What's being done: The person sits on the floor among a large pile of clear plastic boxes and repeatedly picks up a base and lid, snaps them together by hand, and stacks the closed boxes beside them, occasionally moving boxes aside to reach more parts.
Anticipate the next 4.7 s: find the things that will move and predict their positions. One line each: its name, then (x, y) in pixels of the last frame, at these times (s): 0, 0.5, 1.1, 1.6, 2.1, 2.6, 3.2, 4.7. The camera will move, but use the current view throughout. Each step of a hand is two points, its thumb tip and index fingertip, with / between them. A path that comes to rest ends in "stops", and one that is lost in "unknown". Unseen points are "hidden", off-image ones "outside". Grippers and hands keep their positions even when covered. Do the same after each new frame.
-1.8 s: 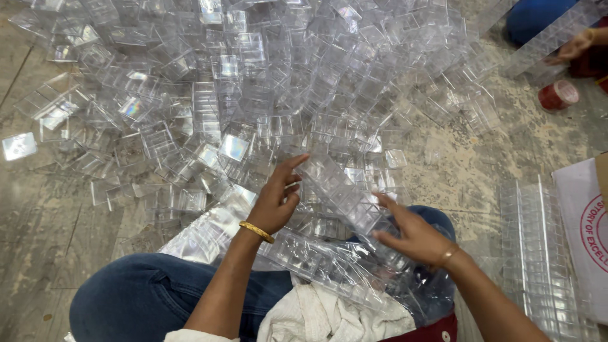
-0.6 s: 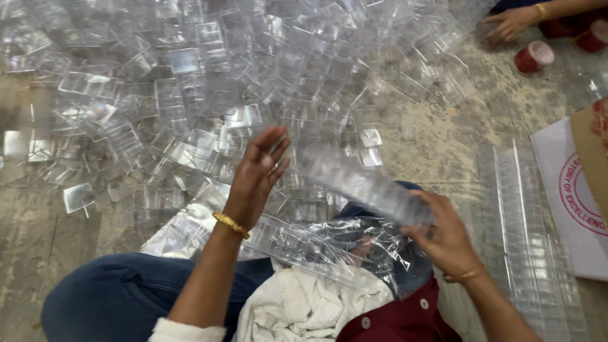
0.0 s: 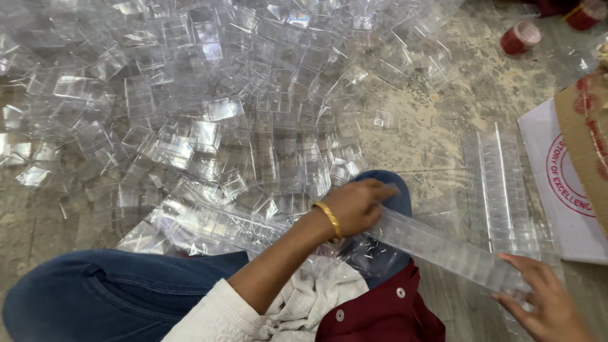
long stack of clear plastic boxes: (449, 255) (426, 239) (405, 234) (340, 217) (319, 239) (324, 237) (275, 214) (275, 214)
clear plastic bag with a row of boxes: (285, 233) (268, 226) (287, 225) (327, 223) (330, 263) (324, 254) (246, 225) (246, 225)
short stack of clear plastic boxes: hidden hidden hidden hidden hidden hidden (274, 157) (241, 152)
left hand: (376, 208)/(394, 191) (362, 203)/(358, 196) (287, 198)/(287, 190) (456, 259)/(454, 245) (522, 320)/(531, 296) (312, 213)/(317, 188) (256, 164)/(253, 149) (215, 150)/(241, 141)
right hand: (494, 296)/(500, 254) (455, 274)/(466, 232) (452, 272)/(460, 231) (410, 255)/(416, 225) (374, 260)/(363, 239) (488, 217)/(485, 213) (311, 158)/(315, 109) (254, 145)/(253, 138)

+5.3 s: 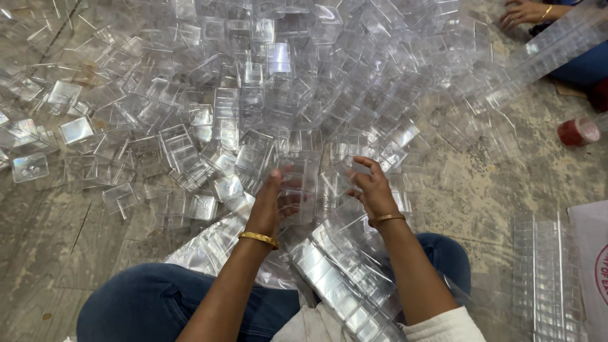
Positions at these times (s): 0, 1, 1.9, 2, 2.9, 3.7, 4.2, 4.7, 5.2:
short stack of clear plastic boxes: (296, 188) (312, 196) (332, 244) (330, 243) (321, 204) (347, 214) (341, 203) (335, 198) (343, 191)
small clear plastic box: hidden hidden (393, 190) (401, 191) (378, 184) (390, 183) (369, 184) hidden hidden
left hand: (275, 170)/(293, 167) (308, 183)/(295, 168) (327, 232)/(341, 235) (325, 226)/(333, 240) (315, 191)/(313, 188) (321, 208)/(340, 192) (324, 203)/(330, 198) (328, 198)/(322, 188) (334, 218)/(321, 179)
right hand: (353, 177)/(355, 161) (340, 186)/(338, 164) (417, 166)/(395, 170) (425, 165)/(401, 169) (374, 177)/(384, 165) (413, 158)/(400, 154) (364, 189)/(355, 168) (399, 172)/(406, 160) (381, 191)/(380, 177)

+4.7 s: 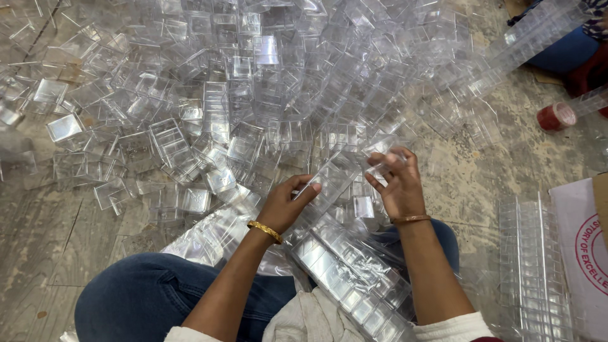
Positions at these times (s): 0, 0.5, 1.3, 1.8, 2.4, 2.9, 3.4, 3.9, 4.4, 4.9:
short stack of clear plastic boxes: (326, 188) (334, 181) (320, 190) (334, 199) (301, 171) (325, 186) (329, 177) (305, 164) (323, 174) (313, 154)
small clear plastic box: hidden hidden hidden hidden (388, 127) (361, 154) (354, 152) hidden hidden hidden
left hand: (319, 187)/(313, 179) (326, 207)/(312, 169) (265, 159)/(278, 157) (318, 223)/(306, 207) (297, 203)/(282, 168) (309, 216)/(303, 181) (310, 202)/(300, 178) (295, 194)/(279, 165) (306, 207)/(294, 169) (302, 196)/(282, 158)
right hand: (387, 159)/(394, 149) (371, 178)/(369, 166) (353, 204)/(355, 167) (362, 200)/(356, 160) (388, 170)/(371, 144) (360, 170)/(366, 140) (376, 155)/(356, 148) (359, 164)/(367, 133) (370, 173)/(349, 133) (383, 205)/(377, 191)

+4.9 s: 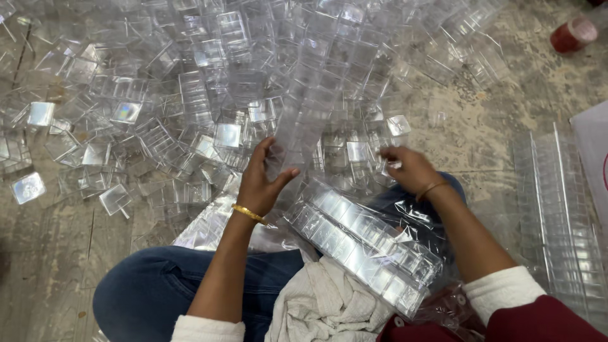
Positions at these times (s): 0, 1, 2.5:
short stack of clear plastic boxes: (302, 128) (323, 157) (308, 156)
left hand: (299, 172)/(272, 138) (290, 207)/(281, 169) (287, 191)/(271, 155)
right hand: (386, 167)/(379, 154) (368, 145)/(367, 110) (372, 146)/(389, 110)

